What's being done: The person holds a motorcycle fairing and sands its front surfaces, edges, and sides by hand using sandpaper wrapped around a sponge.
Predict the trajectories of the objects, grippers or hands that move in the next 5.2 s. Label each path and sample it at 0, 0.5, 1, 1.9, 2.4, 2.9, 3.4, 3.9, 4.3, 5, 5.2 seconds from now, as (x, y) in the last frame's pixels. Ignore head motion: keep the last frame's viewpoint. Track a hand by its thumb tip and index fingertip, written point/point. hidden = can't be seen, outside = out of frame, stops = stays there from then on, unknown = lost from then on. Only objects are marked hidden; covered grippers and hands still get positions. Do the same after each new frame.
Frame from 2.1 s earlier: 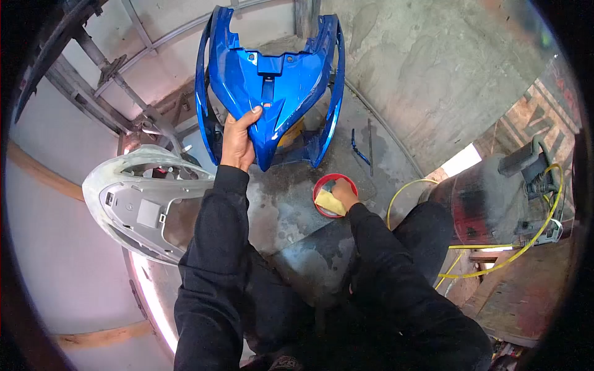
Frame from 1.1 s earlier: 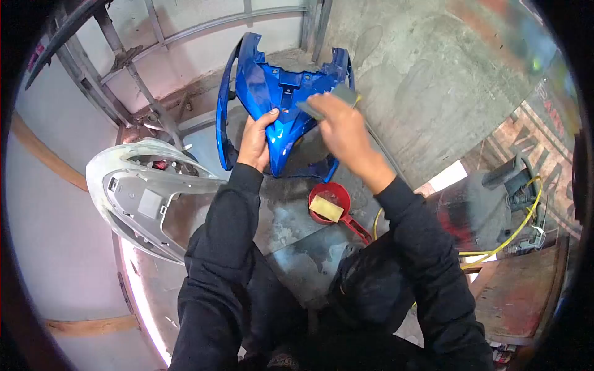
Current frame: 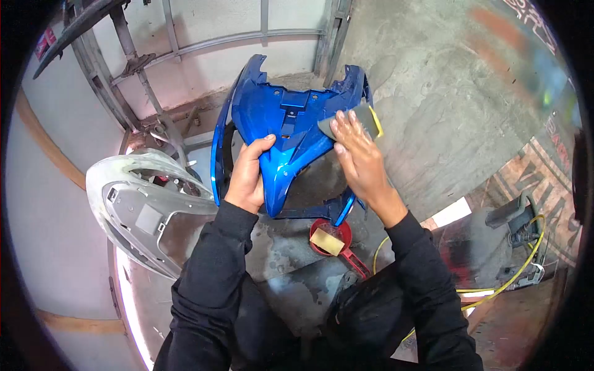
blue motorcycle fairing: (290, 122) (291, 124) (290, 120) (290, 108) (293, 109) (304, 115) (302, 115) (305, 113) (307, 113) (315, 119) (314, 116)
gray sandpaper wrapped around a sponge: (352, 125) (329, 150) (322, 154) (336, 138) (330, 137) (339, 138) (339, 143) (341, 150) (330, 154) (325, 156) (325, 159)
left hand: (269, 136)/(278, 132) (274, 134)/(282, 131) (280, 126)/(284, 120) (279, 122)/(279, 113) (282, 124)/(283, 114) (291, 127)/(293, 114) (289, 126)/(293, 115) (292, 127)/(295, 113) (293, 124)/(296, 114) (298, 128)/(301, 119) (297, 128)/(300, 119)
right hand: (335, 148)/(331, 120) (317, 178)/(307, 152) (310, 184)/(297, 160) (308, 170)/(302, 144) (308, 171)/(302, 144) (315, 170)/(307, 145) (315, 172)/(310, 148) (317, 176)/(312, 147) (308, 187)/(304, 159) (312, 196)/(306, 165) (314, 196)/(308, 168)

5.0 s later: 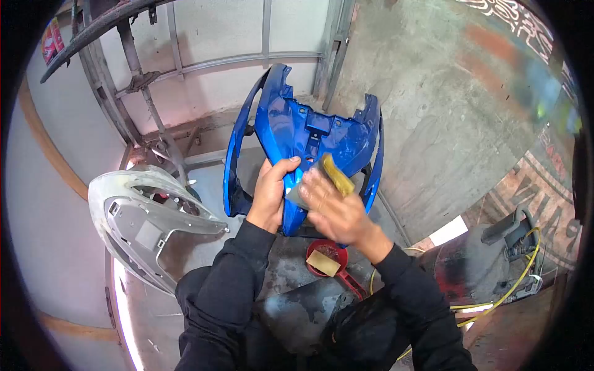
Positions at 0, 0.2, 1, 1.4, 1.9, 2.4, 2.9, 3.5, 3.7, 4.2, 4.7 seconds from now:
blue motorcycle fairing: (311, 147) (311, 144) (313, 143) (316, 144) (305, 138) (299, 132) (295, 130) (299, 133) (303, 135) (301, 142) (317, 130)
gray sandpaper wrapped around a sponge: (320, 183) (320, 185) (332, 185) (324, 180) (337, 167) (328, 180) (316, 200) (323, 198) (317, 183) (330, 162) (342, 166)
left hand: (295, 156)/(298, 146) (294, 155)/(297, 146) (298, 155)/(300, 146) (298, 152)/(302, 145) (288, 147)/(293, 142) (279, 136)/(290, 134) (280, 131)/(293, 134) (284, 134)/(295, 134) (286, 138)/(298, 138) (287, 138)/(295, 139) (309, 137)/(309, 138)
right hand: (308, 220)/(302, 192) (310, 220)/(304, 195) (316, 214)/(312, 189) (312, 210)/(306, 186) (317, 200)/(314, 174) (312, 212)/(305, 185) (301, 234)/(292, 206) (309, 225)/(300, 199) (303, 215)/(294, 191) (313, 192)/(306, 169) (326, 194)/(317, 170)

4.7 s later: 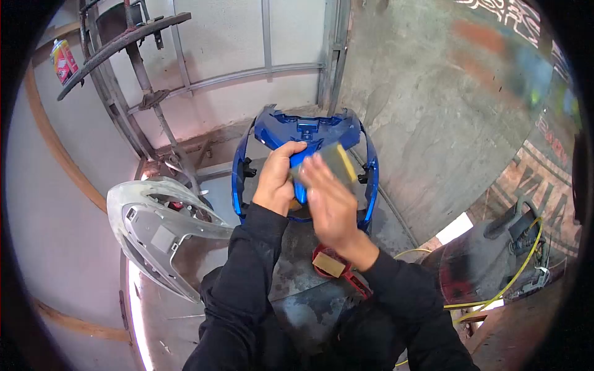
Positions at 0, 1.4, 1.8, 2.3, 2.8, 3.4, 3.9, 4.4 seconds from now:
blue motorcycle fairing: (308, 137) (297, 146) (301, 147) (308, 142) (307, 143) (311, 141) (298, 133) (286, 125)
gray sandpaper wrapped around a sponge: (326, 167) (320, 172) (309, 192) (313, 168) (318, 157) (330, 157) (305, 180) (310, 187)
left hand: (301, 144)/(301, 145) (289, 143)/(300, 143) (285, 141)/(298, 143) (291, 142)/(302, 147) (294, 146)/(305, 149) (293, 145)/(307, 146) (270, 133)/(287, 134) (255, 136)/(271, 131)
right hand: (312, 191)/(304, 171) (308, 196)/(301, 175) (302, 220)/(290, 196) (304, 208)/(290, 180) (309, 194)/(300, 167) (317, 193)/(309, 165) (292, 221)/(280, 192) (289, 215)/(287, 181)

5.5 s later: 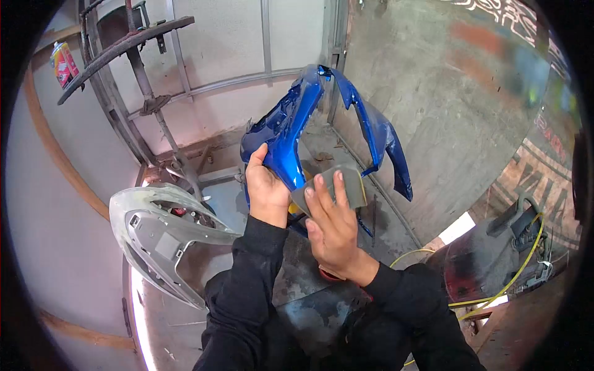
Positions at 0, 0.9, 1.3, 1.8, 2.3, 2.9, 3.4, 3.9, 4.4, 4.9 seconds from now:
gray sandpaper wrapped around a sponge: (329, 190) (329, 163) (322, 186) (323, 190) (328, 167) (331, 164) (329, 168) (323, 178) (319, 192) (335, 151)
left hand: (261, 142)/(275, 133) (262, 146)/(280, 131) (257, 144)/(276, 130) (254, 141)/(273, 128) (260, 147)/(279, 132) (265, 150)/(282, 136) (264, 152)/(279, 137) (260, 149)/(278, 134) (250, 150)/(267, 137) (268, 155)/(282, 138)
right hand: (307, 220)/(308, 189) (301, 189)/(305, 158) (298, 212)/(298, 182) (300, 219)/(298, 191) (302, 189)/(302, 159) (305, 183)/(308, 154) (302, 188)/(303, 158) (301, 201)/(300, 175) (299, 220)/(297, 192) (305, 167)/(310, 137)

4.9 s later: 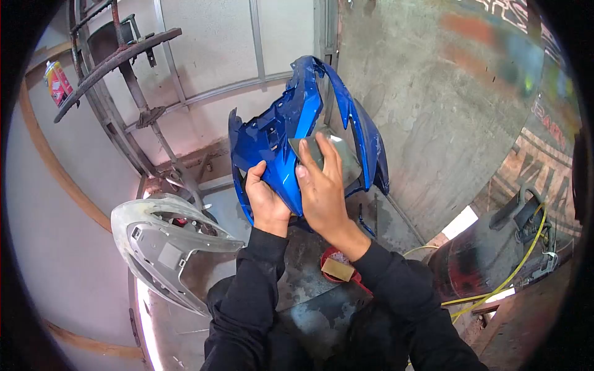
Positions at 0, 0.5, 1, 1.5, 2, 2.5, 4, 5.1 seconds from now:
blue motorcycle fairing: (290, 133) (289, 133) (288, 136) (288, 145) (272, 168) (267, 160) (255, 161) (259, 159)
gray sandpaper wrapped around a sponge: (327, 156) (326, 162) (332, 144) (332, 147) (334, 149) (348, 153) (368, 156) (360, 153)
left hand: (260, 162)/(273, 145) (256, 164)/(271, 147) (285, 177)/(291, 155) (306, 219)/(313, 233) (280, 196)/(279, 186) (313, 223)/(309, 210) (308, 211)/(302, 197) (312, 210)/(305, 189)
right hand: (298, 174)/(300, 143) (297, 181)/(302, 150) (305, 150)/(327, 130) (314, 163)/(325, 132) (331, 190)/(319, 157) (350, 190)/(339, 164) (342, 179)/(339, 165) (333, 179)/(327, 167)

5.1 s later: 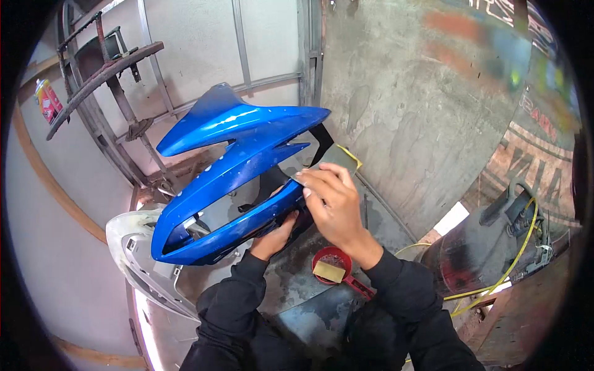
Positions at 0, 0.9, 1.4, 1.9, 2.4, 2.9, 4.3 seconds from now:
blue motorcycle fairing: (243, 169) (244, 169) (244, 167) (247, 167) (252, 165) (268, 156) (278, 175)
gray sandpaper wrapped around a sponge: (338, 160) (340, 161) (328, 162) (325, 167) (325, 182) (331, 170) (331, 179)
left hand: (296, 216)/(289, 195) (300, 218)/(296, 204) (300, 209)/(295, 189) (301, 211)/(298, 193) (307, 223)/(296, 184) (242, 195)/(251, 193) (244, 211)/(227, 207)
right hand: (312, 187)/(306, 176) (318, 184)/(311, 170) (317, 196)/(303, 172) (311, 201)/(300, 177) (325, 195)/(314, 174) (327, 188)/(311, 172) (332, 193)/(318, 179)

